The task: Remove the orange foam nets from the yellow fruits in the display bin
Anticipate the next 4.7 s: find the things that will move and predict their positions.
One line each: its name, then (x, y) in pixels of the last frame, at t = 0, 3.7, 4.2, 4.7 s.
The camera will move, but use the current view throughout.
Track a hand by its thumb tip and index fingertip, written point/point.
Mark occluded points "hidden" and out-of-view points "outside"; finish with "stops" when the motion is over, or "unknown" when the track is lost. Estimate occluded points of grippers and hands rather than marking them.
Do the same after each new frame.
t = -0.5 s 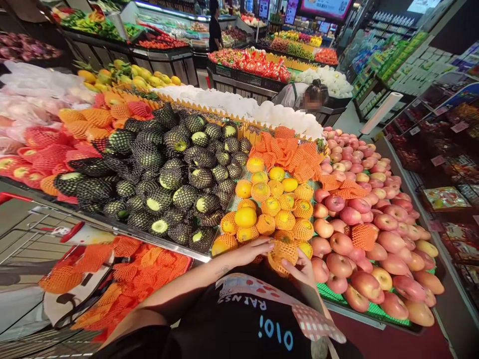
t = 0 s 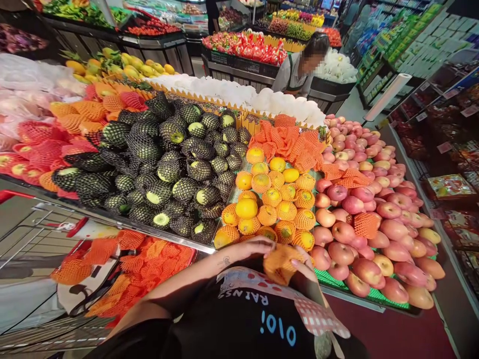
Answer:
light orange foam net: (281, 263) (273, 234) (277, 230) (278, 239)
yellow-orange citrus fruit: (246, 208) (278, 236) (277, 227) (280, 240)
left hand: (274, 250)/(268, 256) (267, 220)/(278, 227) (267, 223)/(274, 227) (274, 228)/(274, 231)
right hand: (293, 258)/(292, 254) (287, 236)/(280, 233) (294, 236)/(288, 233) (281, 246)/(281, 228)

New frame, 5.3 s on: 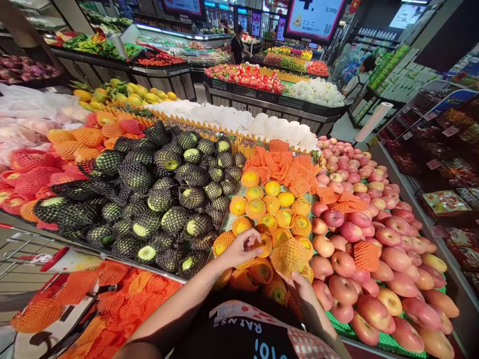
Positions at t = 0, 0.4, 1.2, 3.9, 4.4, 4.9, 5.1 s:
light orange foam net: (290, 257) (266, 203) (270, 183) (283, 184) stops
yellow-orange citrus fruit: (290, 257) (266, 203) (270, 183) (283, 184) stops
bunch of red-orange foam nets: (299, 174) (299, 174) (301, 170) (350, 173) (382, 184) (373, 200) (373, 200)
red-orange foam net: (260, 163) (260, 163) (260, 163) (285, 152) (259, 164) stops
left hand: (268, 259)/(264, 246) (265, 217)/(264, 193) (271, 194)/(263, 176) (288, 156)/(289, 146) (301, 170)/(301, 163) (277, 180)/(278, 174) (258, 186)/(258, 180)
right hand: (287, 267)/(283, 247) (282, 212)/(280, 195) (286, 177)/(282, 180) (333, 161)/(338, 154) (372, 179)/(391, 171) unknown

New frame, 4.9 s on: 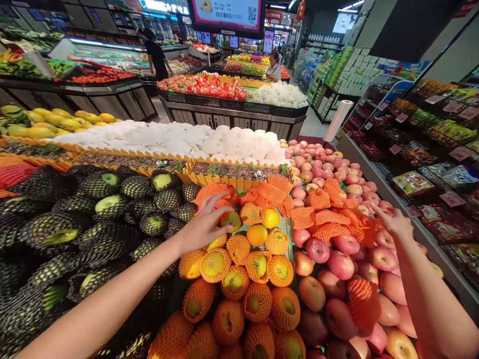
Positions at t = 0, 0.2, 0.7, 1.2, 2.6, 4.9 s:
left hand: (232, 226)/(234, 213) (199, 248)/(203, 233) (117, 335)/(122, 310) (92, 355)/(100, 328) outside unknown

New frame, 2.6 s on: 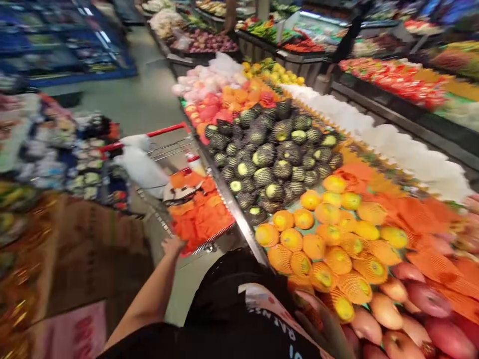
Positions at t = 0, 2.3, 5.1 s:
right hand: (300, 308)/(297, 290) (259, 234)/(258, 230) (312, 286)/(329, 288)

